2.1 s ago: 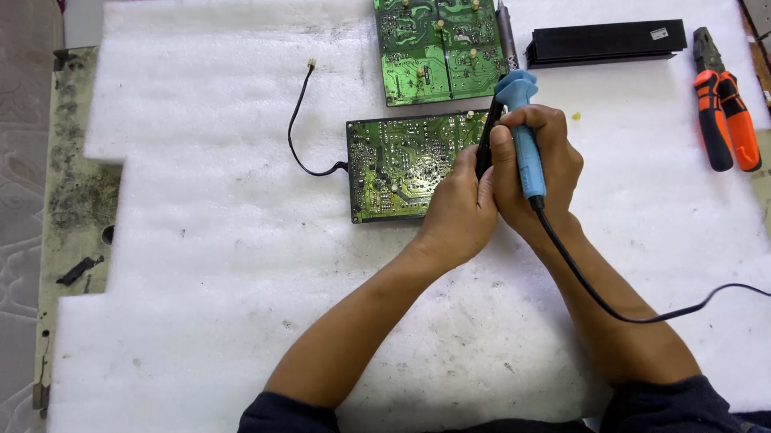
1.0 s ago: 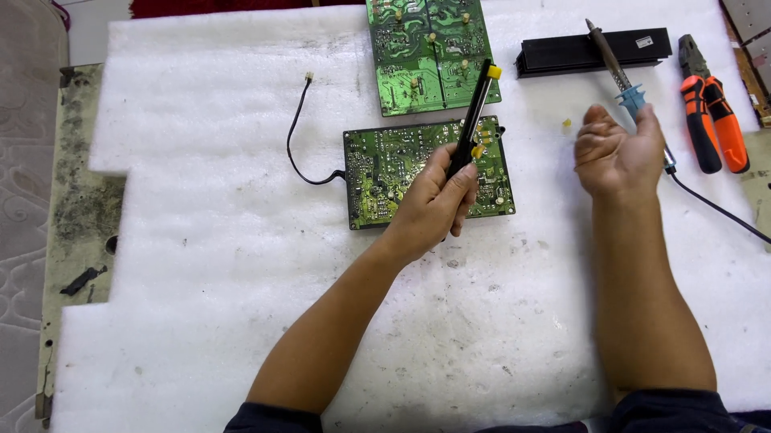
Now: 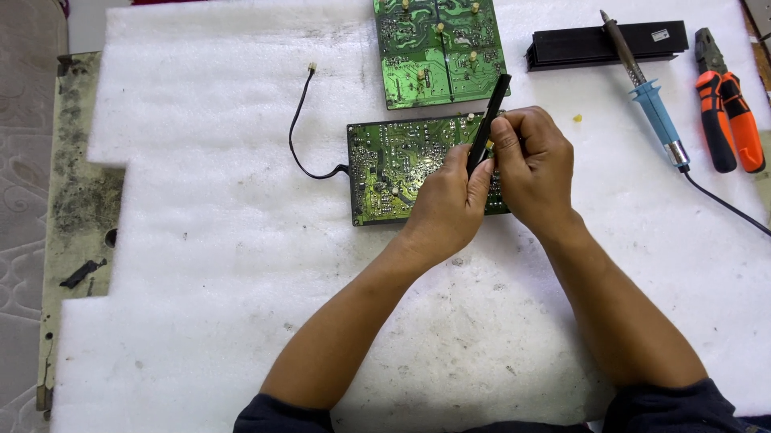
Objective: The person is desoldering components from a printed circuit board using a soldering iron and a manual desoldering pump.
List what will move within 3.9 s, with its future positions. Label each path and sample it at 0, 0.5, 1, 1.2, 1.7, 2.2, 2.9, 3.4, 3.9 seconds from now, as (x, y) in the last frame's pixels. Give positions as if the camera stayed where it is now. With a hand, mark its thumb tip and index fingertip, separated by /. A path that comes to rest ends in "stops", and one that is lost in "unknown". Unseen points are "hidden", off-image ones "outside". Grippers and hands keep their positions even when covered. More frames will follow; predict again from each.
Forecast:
blue-handled soldering iron: (649, 99) (649, 99) (649, 99) (649, 99) (649, 99) (649, 99) (660, 91) (678, 91) (661, 87)
black and yellow desoldering pump: (477, 152) (483, 148) (497, 157) (487, 149) (494, 144) (371, 90) (422, 189) (424, 127) (406, 77)
green circuit board with black wire: (430, 168) (430, 168) (430, 168) (430, 168) (430, 168) (430, 168) (430, 168) (436, 121) (433, 94)
left hand: (491, 163)/(477, 153) (494, 166)/(486, 155) (510, 171)/(511, 174) (501, 161)/(500, 171) (506, 156)/(507, 168) (381, 100)/(392, 70) (396, 199)/(412, 198) (400, 122)/(407, 117) (404, 83)/(388, 81)
right hand: (502, 117)/(497, 138) (506, 117)/(501, 135) (536, 97)/(534, 119) (517, 112)/(520, 140) (518, 103)/(519, 125) (636, 101)/(602, 103) (692, 95)/(654, 87) (710, 96)/(664, 77) (680, 86)/(665, 94)

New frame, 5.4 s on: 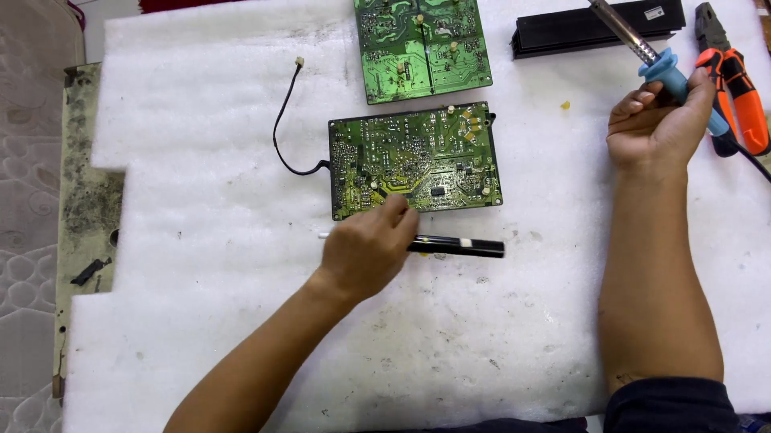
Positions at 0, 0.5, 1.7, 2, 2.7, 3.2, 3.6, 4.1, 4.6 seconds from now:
blue-handled soldering iron: (666, 73) (667, 71) (560, 94) (589, 78) (566, 97) (448, 164) (492, 107) (521, 85) (565, 80)
black and yellow desoldering pump: (416, 243) (411, 137) (308, 57) (306, 44) (316, 144) (280, 184) (269, 188) (269, 183) (314, 161)
green circuit board with black wire: (414, 160) (402, 134) (449, 79) (464, 77) (444, 109) (407, 157) (400, 156) (405, 152) (425, 148)
left hand: (407, 215)/(403, 227) (406, 119)/(394, 111) (376, 54)/(362, 50) (376, 47)/(371, 39) (359, 127)/(370, 136) (335, 171)/(340, 168) (320, 174)/(324, 170) (318, 169)/(317, 166) (346, 172)/(344, 150)
right hand: (698, 70)/(665, 79) (696, 65)/(667, 79) (513, 125)/(559, 84) (535, 111)/(593, 88) (522, 113)/(549, 126) (429, 186)/(439, 178) (492, 135)/(492, 122) (514, 116)/(512, 95) (574, 100)/(590, 66)

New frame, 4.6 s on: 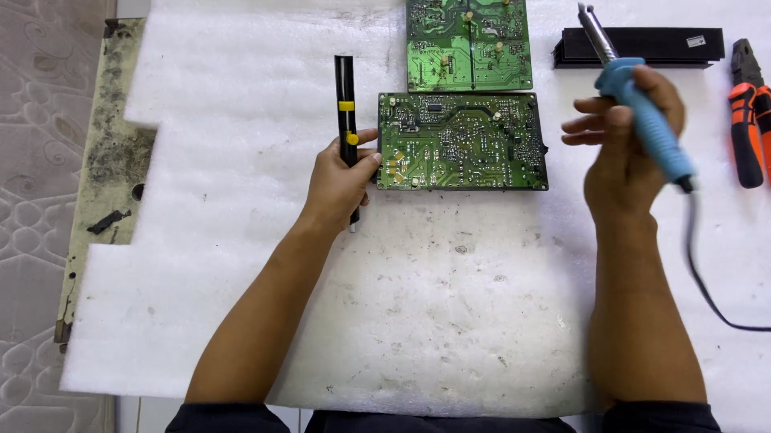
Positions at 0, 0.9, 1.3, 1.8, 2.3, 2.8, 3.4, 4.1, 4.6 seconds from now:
blue-handled soldering iron: (624, 85) (556, 74) (554, 124) (550, 134) (551, 134) (567, 131) (554, 133) (552, 135) (614, 178)
black and yellow desoldering pump: (348, 141) (283, 54) (316, 105) (332, 122) (349, 124) (366, 129) (373, 126) (345, 88) (341, 127)
left hand: (378, 156)/(378, 134) (286, 28)/(305, 22) (332, 91)/(351, 121) (354, 115)/(374, 141) (380, 129)/(366, 125) (391, 153)/(384, 146) (396, 140)/(381, 131) (367, 89)/(370, 70) (372, 131)/(372, 106)
right hand: (622, 110)/(641, 79) (589, 25)/(558, 63) (580, 87)/(555, 114) (578, 99)/(551, 124) (581, 99)/(554, 124) (594, 100)/(569, 122) (589, 101)/(558, 122) (585, 103)/(556, 124) (667, 159)/(622, 167)

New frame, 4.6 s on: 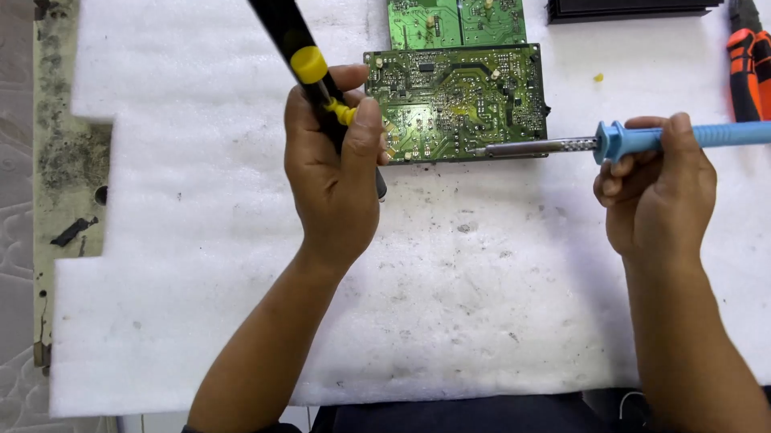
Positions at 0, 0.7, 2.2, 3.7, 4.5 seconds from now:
blue-handled soldering iron: (623, 141) (676, 199) (551, 94) stops
black and yellow desoldering pump: (330, 106) (195, 217) (321, 48) (331, 65) (333, 59)
left hand: (367, 109)/(363, 79) (240, 209)/(213, 176) (324, 41)/(352, 37) (344, 46)/(315, 10) (349, 40)/(313, 0)
right hand: (681, 116)/(631, 128) (750, 198)/(692, 190) (589, 57)/(553, 84) stops

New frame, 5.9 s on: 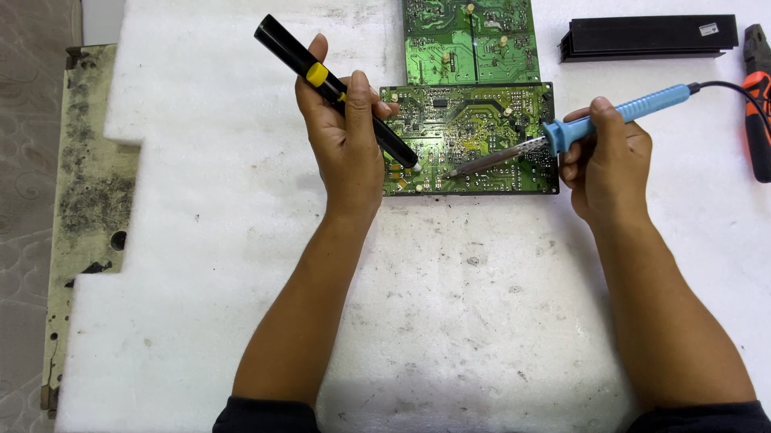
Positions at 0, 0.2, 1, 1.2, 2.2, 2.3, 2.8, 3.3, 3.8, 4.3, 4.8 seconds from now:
blue-handled soldering iron: (564, 135) (561, 135) (556, 137) (560, 136) (558, 137) (561, 135) (565, 136) (556, 139) (549, 139) stops
black and yellow desoldering pump: (341, 95) (343, 96) (352, 98) (358, 92) (365, 91) (365, 92) (362, 94) (365, 93) (360, 96) stops
left hand: (356, 79)/(323, 43) (360, 81)/(329, 47) (372, 83)/(348, 48) (385, 84)/(359, 53) (401, 92)/(374, 58) (399, 94)/(376, 66) (396, 96)/(372, 80) (402, 98)/(375, 90) (396, 101)/(370, 92) stops
right hand: (599, 101)/(568, 123) (594, 102)/(563, 126) (588, 103)/(557, 128) (591, 102)/(561, 128) (586, 105)/(558, 128) (592, 103)/(562, 127) (595, 103)/(564, 127) (584, 106)/(556, 131) (578, 107)/(549, 130) stops

